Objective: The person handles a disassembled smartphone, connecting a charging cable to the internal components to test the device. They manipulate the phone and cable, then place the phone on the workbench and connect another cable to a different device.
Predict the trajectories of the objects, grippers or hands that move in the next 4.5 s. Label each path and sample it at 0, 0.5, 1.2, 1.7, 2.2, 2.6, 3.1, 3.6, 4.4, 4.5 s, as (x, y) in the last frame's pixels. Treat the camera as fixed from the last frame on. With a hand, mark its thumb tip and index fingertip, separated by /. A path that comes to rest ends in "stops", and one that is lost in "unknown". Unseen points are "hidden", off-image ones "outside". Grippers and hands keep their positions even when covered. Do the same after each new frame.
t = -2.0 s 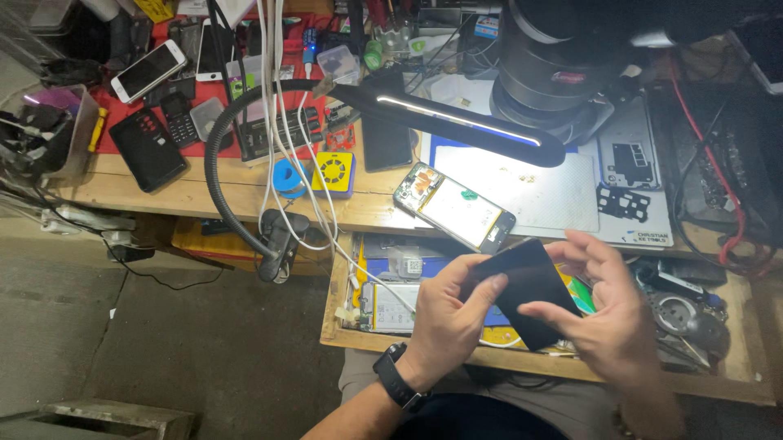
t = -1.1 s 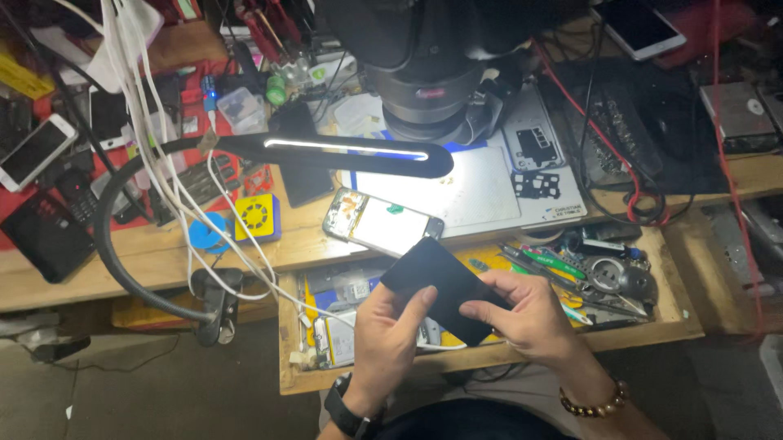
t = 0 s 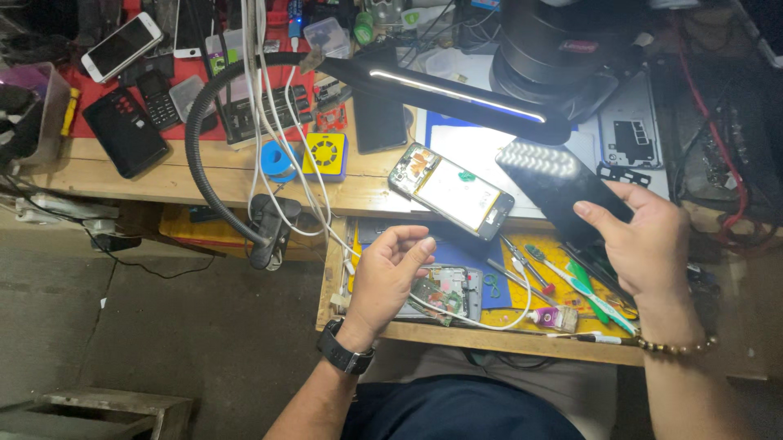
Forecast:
black smartphone screen panel: (565, 193) (553, 182) (556, 188) stops
opened smartphone with exposed battery: (451, 192) (451, 192) (447, 208) (476, 258) (466, 262) (469, 265) (438, 244) (425, 224) (430, 219) (431, 219)
left hand: (429, 244)/(429, 234) (416, 222)/(414, 220) (439, 223)/(450, 220) (465, 258)/(470, 237) (466, 247)/(470, 231) (467, 249)/(470, 236) (422, 225)/(435, 214) (393, 210)/(404, 196) (429, 230)/(408, 203) (429, 231)/(407, 201)
right hand: (579, 216)/(591, 192) (550, 192)/(574, 174) (459, 255)/(483, 206) (491, 242)/(482, 226) (485, 242)/(479, 230) (488, 248)/(480, 237) (532, 267)/(531, 243) (523, 289)/(534, 288) (500, 291)/(503, 283) (502, 288)/(504, 283)

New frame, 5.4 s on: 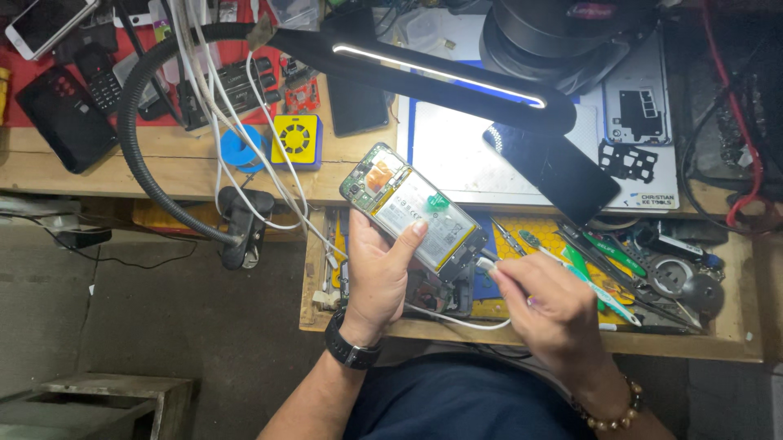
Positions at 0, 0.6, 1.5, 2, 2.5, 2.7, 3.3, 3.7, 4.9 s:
opened smartphone with exposed battery: (411, 211) (410, 212) (427, 209) (432, 207) stops
white charging cable: (475, 326) (477, 323) (471, 337) (470, 342) (473, 337) (478, 333) (479, 334) (470, 340) (470, 329)
left hand: (425, 225)/(399, 186) (414, 220)/(390, 189) (454, 239)/(462, 224) (469, 249)/(474, 242) (472, 251)/(477, 244) (473, 251)/(482, 244) (473, 249)/(482, 245) (468, 245)/(477, 243) (467, 241)/(474, 245)
right hand: (502, 272)/(505, 266) (494, 270)/(497, 262) (497, 268)/(503, 262) (497, 268)/(501, 261) (501, 269)/(507, 262) (503, 270)/(508, 261) (502, 269)/(510, 264) (497, 270)/(505, 265) (488, 269)/(497, 252)

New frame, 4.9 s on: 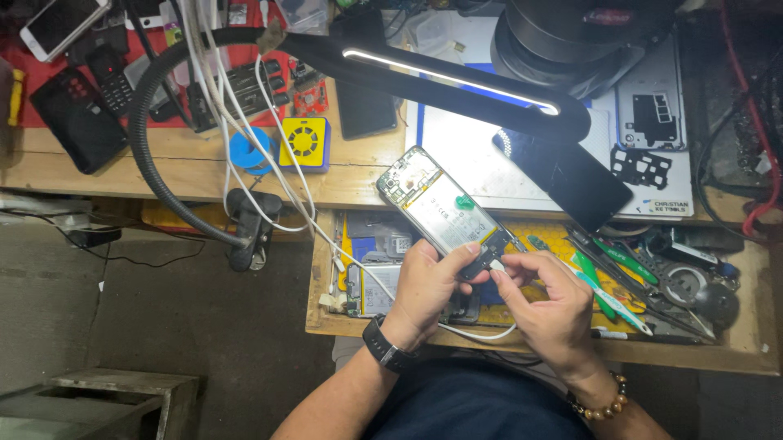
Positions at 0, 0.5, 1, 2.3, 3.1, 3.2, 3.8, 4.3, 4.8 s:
right hand: (495, 274)/(505, 257) (494, 273)/(502, 260) (499, 273)/(505, 259) (504, 276)/(495, 275) (499, 276)/(490, 280) unknown

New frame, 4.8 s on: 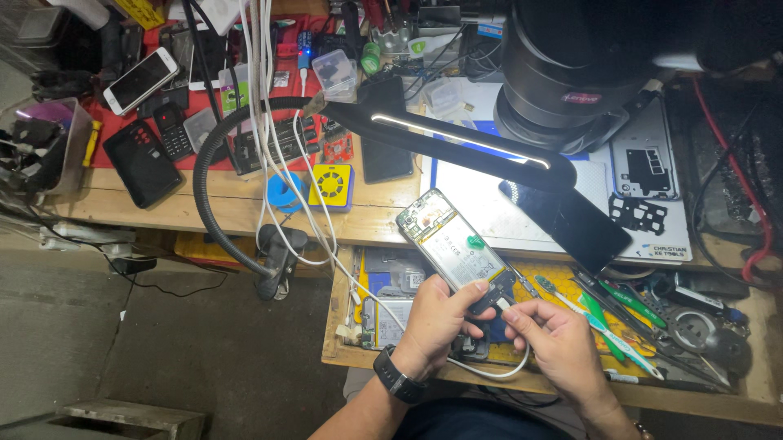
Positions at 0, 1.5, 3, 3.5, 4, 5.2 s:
right hand: (510, 315)/(502, 317) (514, 309)/(509, 300) stops

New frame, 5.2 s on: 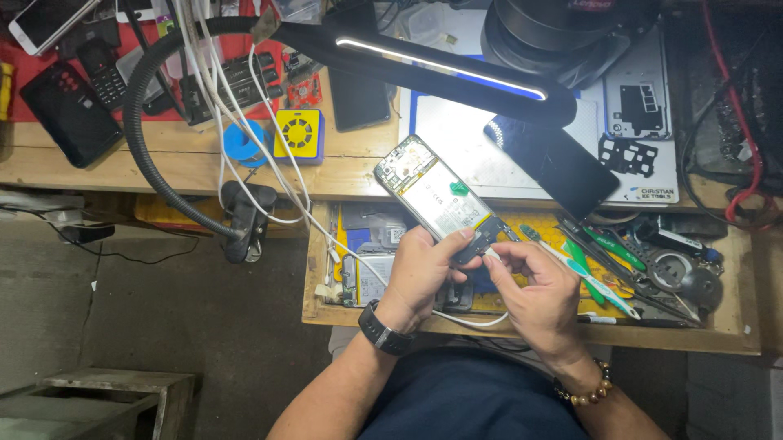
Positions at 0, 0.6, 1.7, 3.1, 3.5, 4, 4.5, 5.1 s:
opened smartphone with exposed battery: (438, 199) (440, 197) (477, 228) (471, 234) stops
white charging cable: (472, 325) (473, 325) (459, 388) stops
left hand: (467, 231)/(476, 234) (469, 230)/(478, 236) (496, 274)/(495, 268) (483, 285)/(486, 278) stops
right hand: (490, 260)/(495, 248) (491, 258)/(496, 247) (488, 202)/(486, 180) (489, 200)/(480, 174) (487, 200)/(478, 177) (485, 197)/(478, 177) (481, 198)/(475, 176) (479, 202)/(477, 179)

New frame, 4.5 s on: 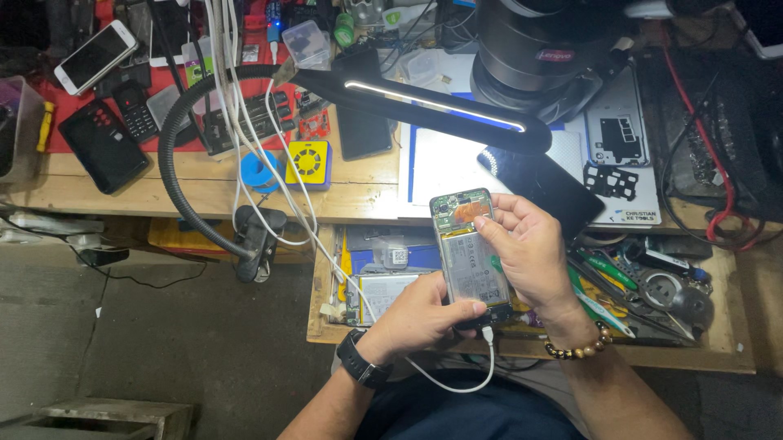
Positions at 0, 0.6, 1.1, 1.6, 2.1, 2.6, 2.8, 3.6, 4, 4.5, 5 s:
opened smartphone with exposed battery: (471, 255) (469, 259) (480, 247) (469, 252) (459, 247) (452, 244) (450, 243) (457, 244) (461, 245) (464, 247) (468, 247)
left hand: (482, 304)/(485, 296) (480, 308)/(483, 300) (481, 302)/(488, 293) (476, 301)/(481, 299) (469, 302)/(476, 298) (465, 302)/(473, 295) (465, 301)/(471, 297) (469, 301)/(476, 295) stops
right hand: (478, 221)/(472, 201) (476, 225)/(474, 204) (491, 213)/(490, 193) (476, 213)/(475, 193) (475, 240)/(473, 212) (482, 315)/(494, 309) (472, 345)/(485, 341) stops

